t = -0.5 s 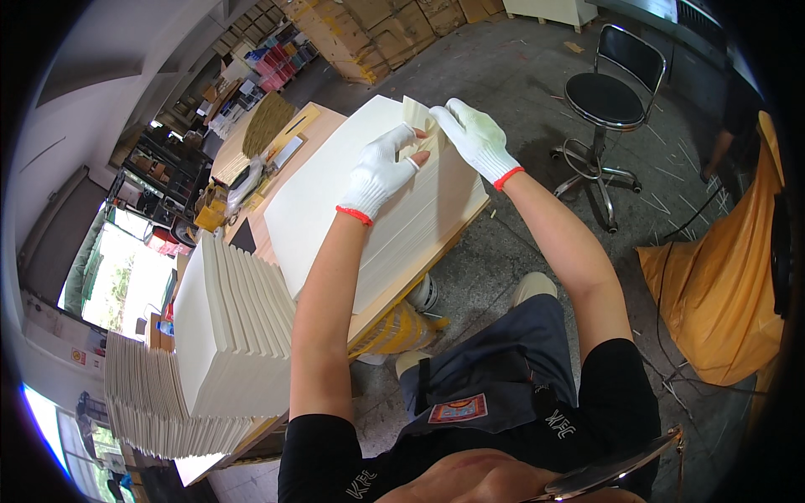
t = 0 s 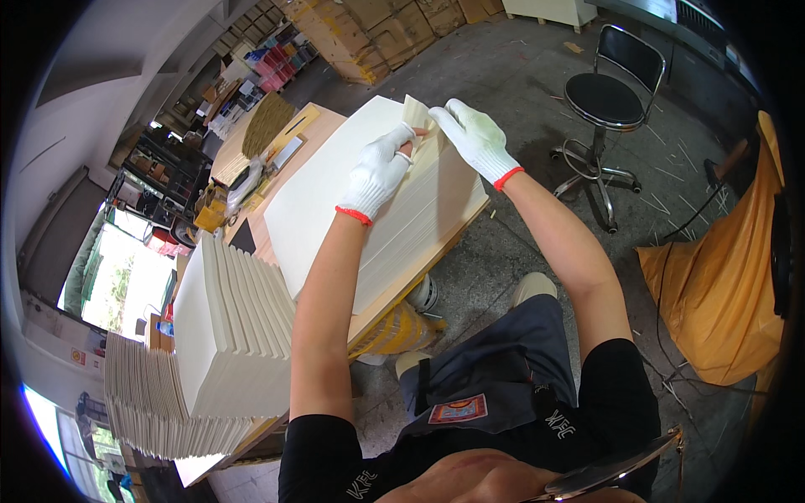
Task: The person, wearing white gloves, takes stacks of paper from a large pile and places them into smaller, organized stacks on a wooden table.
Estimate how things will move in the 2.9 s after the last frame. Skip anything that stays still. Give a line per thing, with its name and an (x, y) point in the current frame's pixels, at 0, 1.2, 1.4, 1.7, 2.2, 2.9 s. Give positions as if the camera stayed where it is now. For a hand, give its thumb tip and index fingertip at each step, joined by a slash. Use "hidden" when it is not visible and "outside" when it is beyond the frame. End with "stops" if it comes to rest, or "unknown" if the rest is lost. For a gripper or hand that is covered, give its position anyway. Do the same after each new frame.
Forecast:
left hand: (414, 148)/(418, 136) (415, 147)/(420, 134) (420, 154)/(419, 139) (419, 153)/(421, 137) (422, 159)/(420, 141) (390, 174)/(382, 149)
right hand: (432, 111)/(451, 125) (433, 111)/(450, 126) (434, 112)/(450, 126) (434, 111)/(449, 125) (438, 109)/(448, 127) (419, 194)/(410, 153)

